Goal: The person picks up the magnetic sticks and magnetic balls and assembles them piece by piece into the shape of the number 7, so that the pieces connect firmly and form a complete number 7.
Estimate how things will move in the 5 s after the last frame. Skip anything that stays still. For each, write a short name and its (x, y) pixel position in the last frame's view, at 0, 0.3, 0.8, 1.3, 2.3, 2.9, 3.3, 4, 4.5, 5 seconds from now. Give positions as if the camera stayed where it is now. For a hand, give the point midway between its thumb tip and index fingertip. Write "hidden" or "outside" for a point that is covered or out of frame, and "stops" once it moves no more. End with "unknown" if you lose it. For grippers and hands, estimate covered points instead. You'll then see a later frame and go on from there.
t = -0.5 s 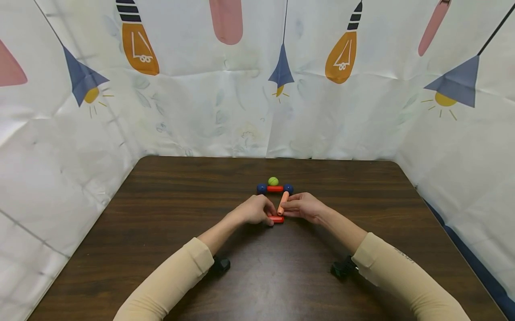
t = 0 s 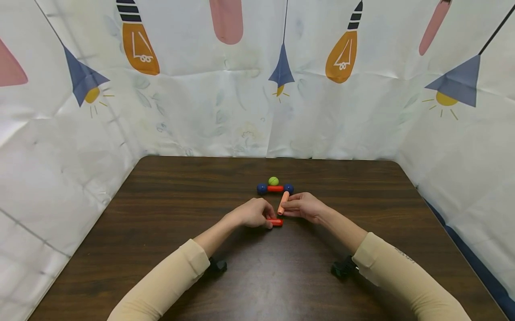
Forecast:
left hand: (266, 226) (264, 227) (265, 227) (267, 226) (271, 225) (266, 217) (264, 206) (261, 184) (265, 179) (269, 179)

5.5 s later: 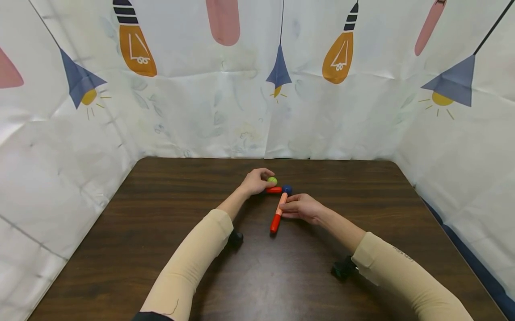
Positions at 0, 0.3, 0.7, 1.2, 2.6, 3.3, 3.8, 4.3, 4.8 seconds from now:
green magnetic ball: (272, 182) (270, 179) (267, 175) (265, 175) (265, 190) (263, 204) (263, 214) (262, 223) (260, 230)
left hand: (268, 179) (266, 177) (262, 174) (261, 174) (260, 191) (258, 206) (257, 217) (257, 225) (255, 233)

